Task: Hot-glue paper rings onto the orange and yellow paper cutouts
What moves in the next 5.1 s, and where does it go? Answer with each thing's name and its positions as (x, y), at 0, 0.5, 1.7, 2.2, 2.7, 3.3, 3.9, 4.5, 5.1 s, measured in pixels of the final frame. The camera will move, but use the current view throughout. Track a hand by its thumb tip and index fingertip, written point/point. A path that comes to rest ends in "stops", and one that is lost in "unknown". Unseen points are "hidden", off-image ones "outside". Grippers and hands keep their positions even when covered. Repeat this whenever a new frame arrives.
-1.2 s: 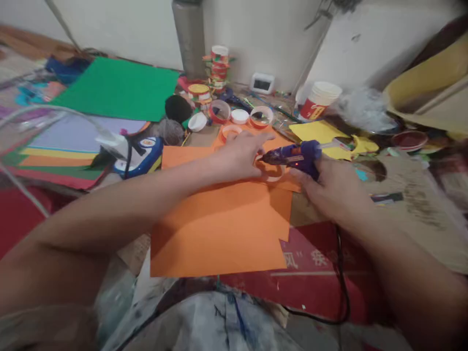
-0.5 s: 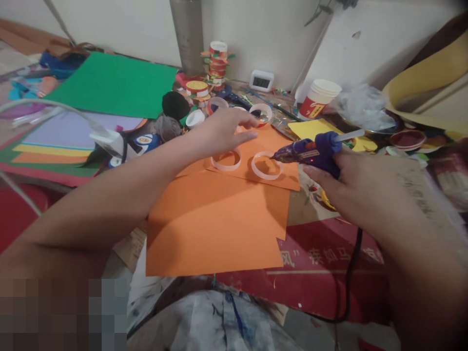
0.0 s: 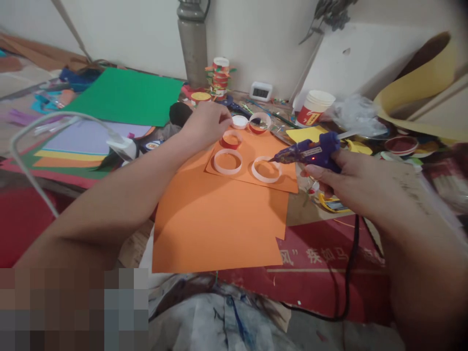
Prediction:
blue hot glue gun: (314, 153) (311, 155) (322, 144) (322, 144) (318, 145) (308, 149) (305, 153) (297, 156) (300, 155)
small orange paper cutout: (252, 160) (253, 162) (252, 164) (250, 166) (253, 173) (256, 179) stops
white paper cup ring: (266, 170) (266, 170) (273, 157) (272, 157) (269, 160) (266, 164) (269, 165) stops
large white paper cup ring: (227, 162) (227, 162) (253, 181) (253, 181) (261, 189) (272, 199) stops
red and white paper cup ring: (232, 138) (232, 138) (225, 165) (225, 164) (229, 179) (234, 196) stops
right hand: (305, 167)/(321, 176) (302, 169)/(311, 172) (311, 159)/(319, 167) (310, 159)/(316, 165) (307, 161)/(314, 165) (297, 164)/(302, 168) (293, 165)/(295, 164) (289, 167)/(293, 164) (291, 165)/(298, 166)

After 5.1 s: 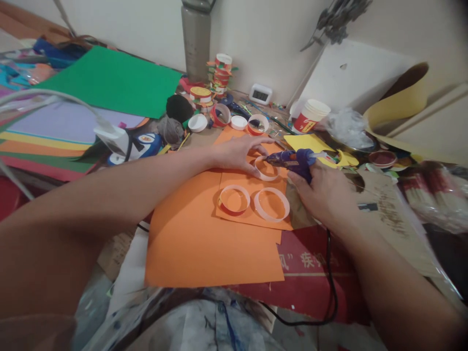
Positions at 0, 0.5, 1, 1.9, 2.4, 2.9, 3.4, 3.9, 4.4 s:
blue hot glue gun: (296, 161) (305, 162) (293, 165) (289, 165) stops
right hand: (288, 170)/(293, 171) (295, 173)/(303, 174) (290, 175)/(290, 175) (286, 175)/(286, 175) (284, 175)/(283, 175) (285, 175)/(282, 175) (284, 175)/(279, 174) stops

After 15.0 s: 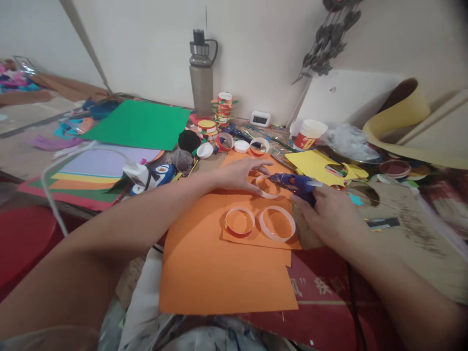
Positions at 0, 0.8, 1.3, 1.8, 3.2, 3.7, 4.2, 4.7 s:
blue hot glue gun: (299, 184) (300, 182) (291, 178) (303, 179) (281, 168) stops
white paper cup ring: (268, 186) (266, 184) (267, 184) (267, 181) (263, 178) stops
large white paper cup ring: (277, 223) (282, 220) (286, 219) (289, 215) (285, 195) stops
red and white paper cup ring: (240, 221) (247, 225) (253, 227) (259, 225) (288, 222) stops
left hand: (262, 195)/(273, 163) (259, 195)/(270, 163) (269, 196)/(273, 164) (265, 193)/(271, 159) (266, 191)/(265, 153) stops
right hand: (293, 195)/(293, 193) (291, 192)/(296, 195) (284, 188)/(289, 184) (297, 188)/(302, 189) (281, 181)/(290, 176) (283, 181)/(292, 177) (282, 180)/(288, 174) (280, 180)/(286, 175)

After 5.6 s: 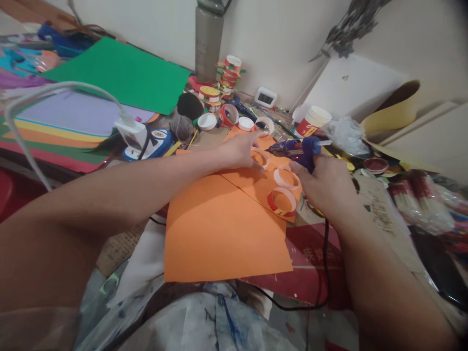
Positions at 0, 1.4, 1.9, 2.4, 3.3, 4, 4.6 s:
blue hot glue gun: (300, 151) (284, 158) (295, 154) (319, 143) (339, 147) (335, 151) (345, 147)
small orange paper cutout: (263, 179) (266, 180) (272, 174) stops
white paper cup ring: (258, 158) (258, 163) (258, 163) (257, 162) (257, 162) (257, 162) (262, 175)
large white paper cup ring: (287, 178) hidden hidden (282, 156) stops
red and white paper cup ring: (282, 202) hidden (296, 178) stops
left hand: (261, 172)/(266, 136) (262, 175)/(270, 135) (259, 177)/(267, 138) (245, 129)/(243, 133) (231, 91)/(231, 92) (244, 93)/(241, 94) (258, 164)/(253, 163)
right hand: (292, 163)/(296, 164) (279, 170)/(280, 164) (290, 167)/(293, 171) (306, 154)/(307, 158) (327, 154)/(324, 156) (322, 154)/(319, 158) (328, 154)/(327, 153)

